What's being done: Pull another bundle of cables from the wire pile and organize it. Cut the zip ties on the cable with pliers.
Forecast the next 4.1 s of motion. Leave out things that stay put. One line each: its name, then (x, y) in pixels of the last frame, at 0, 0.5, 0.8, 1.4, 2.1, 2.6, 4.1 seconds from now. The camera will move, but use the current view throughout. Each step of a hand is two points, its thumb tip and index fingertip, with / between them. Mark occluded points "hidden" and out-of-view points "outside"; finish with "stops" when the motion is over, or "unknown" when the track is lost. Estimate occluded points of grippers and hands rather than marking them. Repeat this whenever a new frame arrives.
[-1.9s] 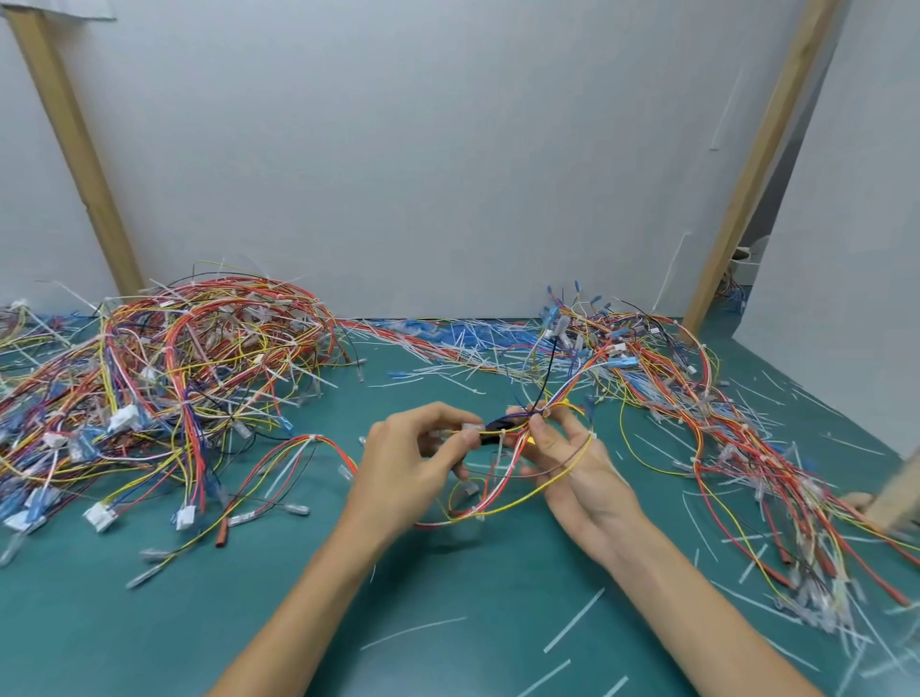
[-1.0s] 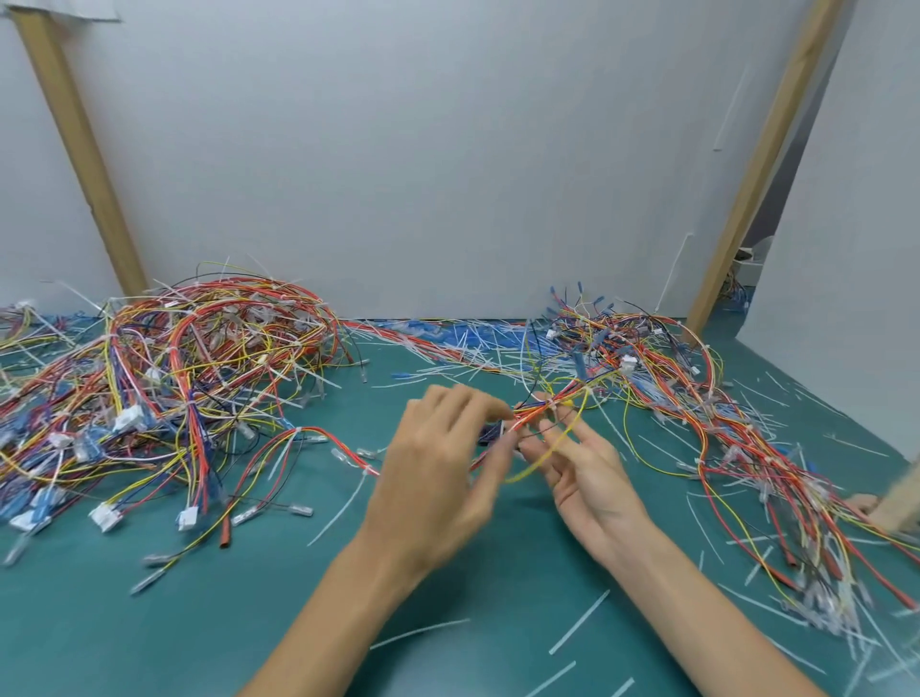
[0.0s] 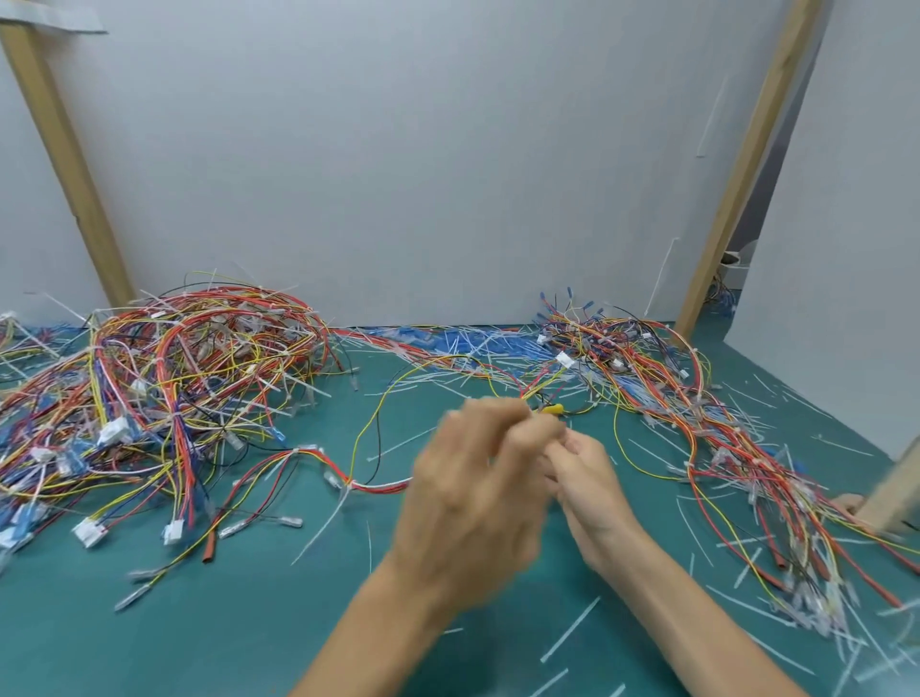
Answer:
multicolored cable bundle with zip ties: (395, 486) (478, 436) (400, 420) (376, 426) (391, 449) (412, 448) (421, 463)
yellow-handled cutting pliers: (549, 412) (549, 412) (549, 412) (491, 431) (562, 402) (513, 451) (506, 474)
left hand: (521, 448)/(545, 415) (471, 442)/(489, 393) (414, 411)/(422, 402) (380, 417)/(396, 412) (416, 436)/(420, 452) (434, 435)/(439, 451) (447, 454)/(445, 472)
right hand: (522, 428)/(506, 415) (487, 453)/(482, 416) (538, 426)/(535, 435) (501, 442)/(519, 417) (547, 416)/(571, 436) (520, 474)/(545, 446) (543, 496)/(553, 497)

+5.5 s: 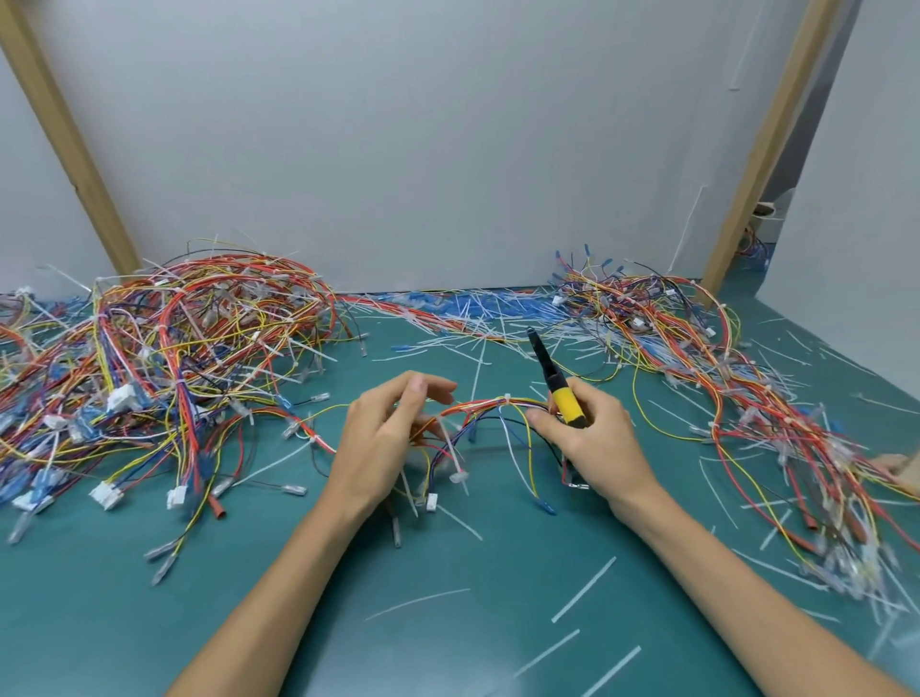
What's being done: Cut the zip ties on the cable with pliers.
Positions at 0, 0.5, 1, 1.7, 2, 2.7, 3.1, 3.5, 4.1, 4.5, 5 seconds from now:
multicolored cable bundle with zip ties: (453, 411) (442, 440) (458, 462) (488, 431) (473, 455) (471, 437) (481, 433) (473, 435) (434, 408) (440, 411) (437, 420)
yellow-handled cutting pliers: (561, 391) (570, 391) (555, 399) (581, 385) (568, 398) (573, 386) (577, 383) (563, 389) (567, 385) (512, 433) (503, 436)
left hand: (420, 375)/(452, 391) (391, 347)/(435, 390) (444, 421)/(475, 384) (478, 424)/(491, 390) (471, 434)/(489, 386) (455, 389)/(459, 407) (489, 432)/(479, 419) (484, 439)/(478, 429) (448, 404)/(443, 415) (454, 405)/(446, 422) (452, 417)/(453, 424)
right hand: (525, 406)/(561, 420) (540, 410)/(561, 412) (535, 424)/(549, 421) (539, 395)/(569, 407) (524, 411)/(547, 419) (540, 398)/(571, 417) (545, 397)/(575, 416) (540, 400)/(567, 409) (550, 399)/(589, 398) (509, 461)/(535, 440) (491, 452)/(532, 456)

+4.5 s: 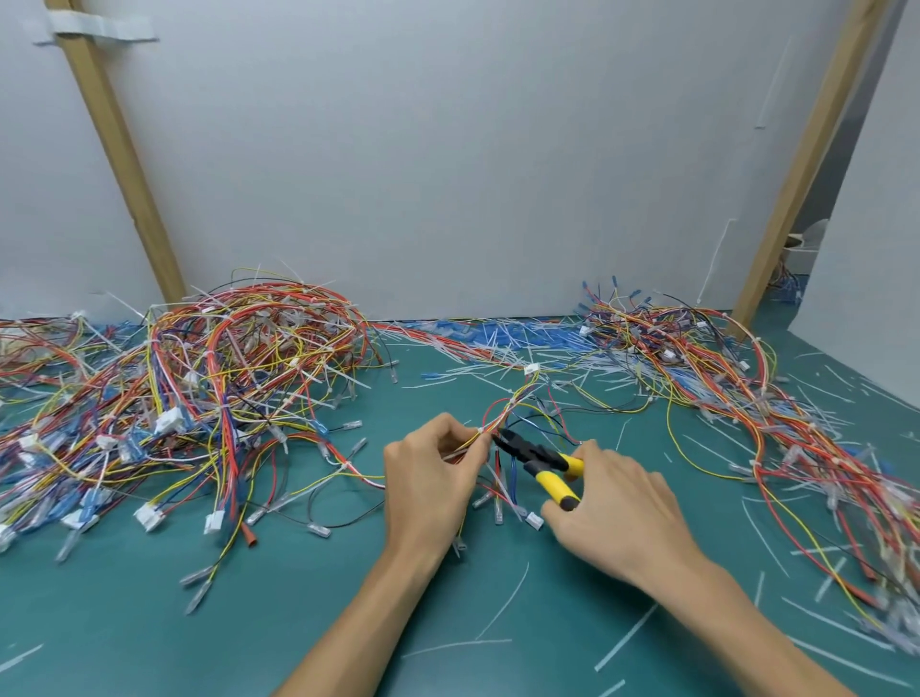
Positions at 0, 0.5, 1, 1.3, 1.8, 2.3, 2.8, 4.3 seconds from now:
multicolored cable bundle with zip ties: (474, 441) (470, 451) (467, 451) (471, 451) (474, 454) (475, 456) (490, 448) (513, 461)
yellow-handled cutting pliers: (546, 466) (537, 468) (539, 468) (547, 468) (553, 470) (555, 470) (582, 422) (605, 432)
left hand: (488, 436)/(481, 453) (486, 448)/(487, 455) (491, 448)/(486, 455) (498, 452)/(493, 454) (501, 453)/(502, 457) (500, 455)/(502, 460) (484, 429)/(495, 442) (533, 456)/(526, 445)
right hand: (544, 494)/(569, 474) (526, 484)/(567, 490) (522, 478)/(564, 497) (554, 494)/(593, 506) (561, 491)/(596, 504) (566, 494)/(601, 503) (554, 439)/(578, 459) (551, 451)/(562, 439)

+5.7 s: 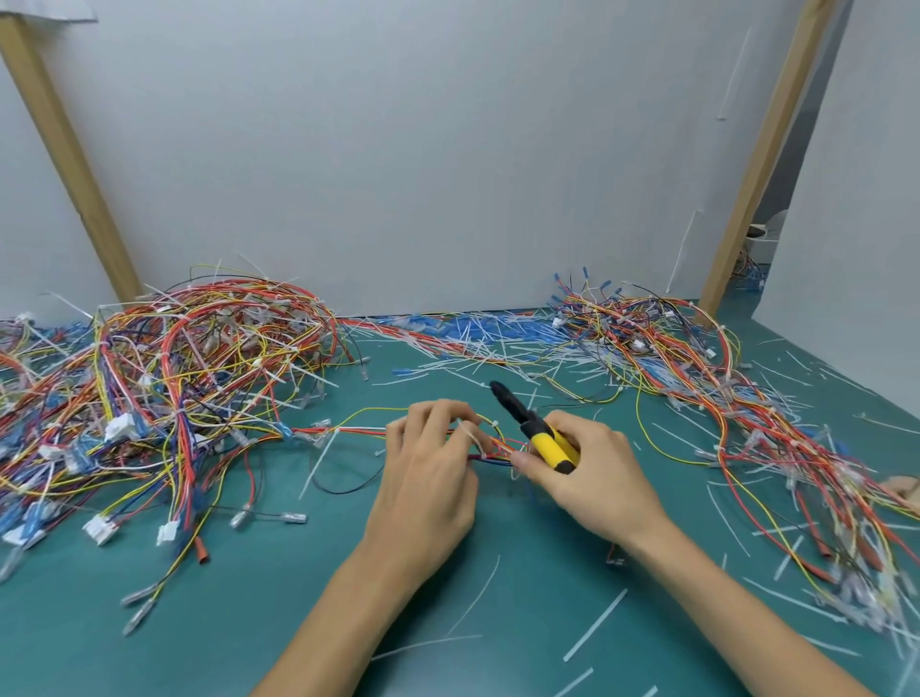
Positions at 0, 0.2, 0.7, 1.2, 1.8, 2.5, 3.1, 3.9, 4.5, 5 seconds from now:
multicolored cable bundle with zip ties: (483, 446) (495, 445) (490, 443) (518, 451) (498, 443) (459, 451) (441, 442) (449, 454) stops
yellow-handled cutting pliers: (542, 435) (555, 421) (559, 420) (564, 429) (571, 422) (546, 431) (562, 410) (537, 446) (531, 454) (534, 458)
left hand: (458, 475)/(485, 454) (491, 437)/(503, 446) (488, 460)/(492, 453) (496, 443)/(498, 451) (507, 469)/(499, 453) (489, 440)/(487, 463) (484, 424)/(452, 462) (484, 453)/(452, 473) (485, 466)/(447, 481) (485, 470)/(451, 485)
right hand: (510, 452)/(545, 458) (516, 445)/(547, 458) (518, 442)/(544, 451) (527, 445)/(548, 461) (530, 445)/(543, 444) (516, 439)/(556, 459) (534, 422)/(552, 411) (564, 473)/(547, 434) (552, 470)/(558, 456) (554, 474)/(573, 469)

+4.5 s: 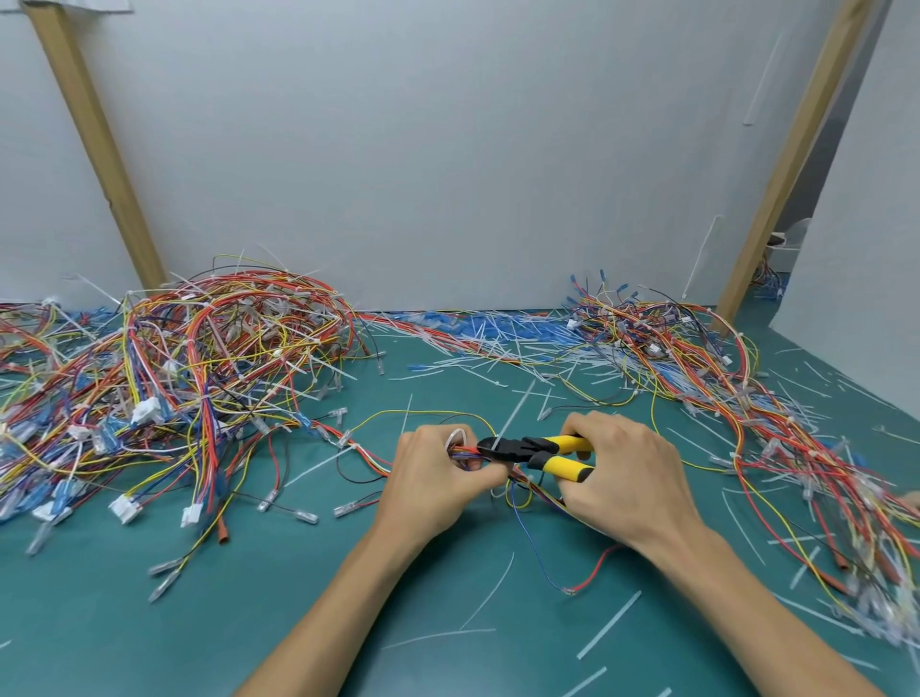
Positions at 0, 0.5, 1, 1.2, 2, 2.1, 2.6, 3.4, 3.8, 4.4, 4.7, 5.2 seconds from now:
multicolored cable bundle with zip ties: (467, 454) (467, 457) (467, 462) (469, 462) (487, 460) (499, 460) (500, 467) (461, 466) (461, 462) (475, 392) (475, 404) (503, 430)
yellow-handled cutting pliers: (548, 454) (551, 458) (549, 465) (549, 465) (549, 456) (554, 453) (561, 451) (540, 484) (546, 466) (605, 405) (595, 416) (587, 423)
left hand: (502, 464)/(464, 476) (502, 467)/(468, 481) (504, 472)/(470, 489) (506, 470)/(467, 491) (520, 473)/(506, 453) (509, 459)/(503, 449) (494, 462)/(495, 460) (494, 463)/(492, 487) (494, 451)/(495, 462) (433, 384)/(436, 383) (428, 378)/(458, 381) (525, 434)/(516, 420)
right hand: (568, 471)/(574, 457) (570, 474)/(589, 470) (585, 490)/(591, 486) (588, 493)/(588, 490) (524, 475)/(533, 473) (526, 472)/(536, 470) (526, 479)/(534, 468) (564, 498)/(531, 472) (585, 481)/(554, 447) (557, 422)/(573, 419) (549, 432)/(558, 429) (539, 443)/(548, 439)

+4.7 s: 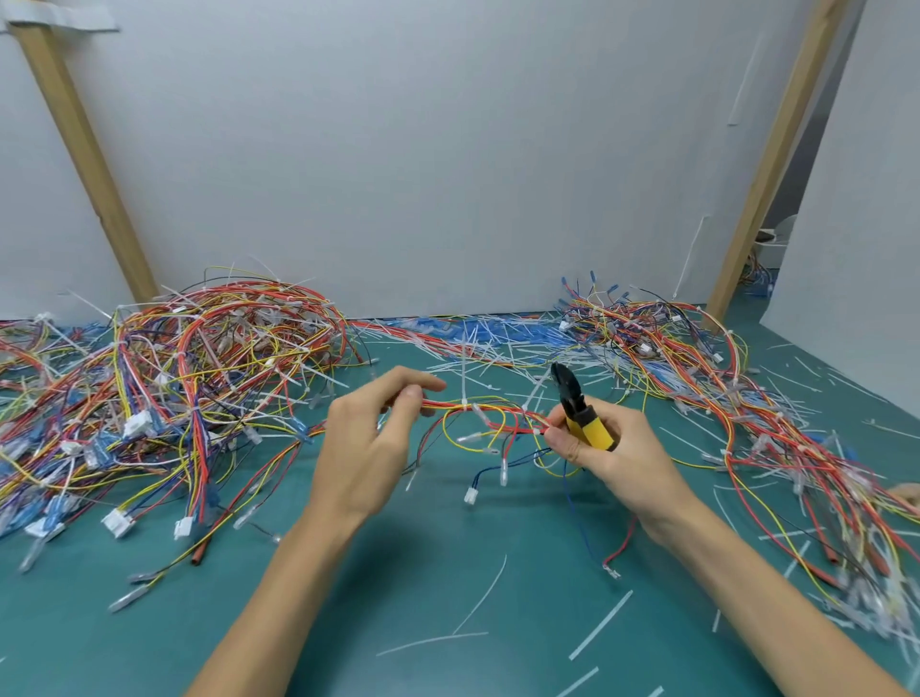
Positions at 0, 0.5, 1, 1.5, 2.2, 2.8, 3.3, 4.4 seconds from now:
multicolored cable bundle with zip ties: (463, 408) (492, 433) (496, 442) (485, 448) (468, 448) (471, 455) (471, 466) (483, 474)
yellow-handled cutting pliers: (582, 417) (575, 424) (571, 426) (561, 430) (560, 434) (553, 440) (553, 453) (539, 456)
left hand: (415, 384)/(445, 386) (513, 437)/(504, 423) (510, 431)/(489, 432) (492, 437)/(492, 457) (480, 430)/(477, 447) (487, 438)/(483, 451) (490, 446)/(490, 463) (505, 458)/(507, 460)
right hand: (538, 435)/(546, 431) (528, 446)/(537, 441) (525, 449)/(535, 447) (521, 446)/(534, 448) (586, 462)/(574, 420) (565, 456)/(573, 442) (563, 466)/(592, 465) (513, 469)/(537, 466)

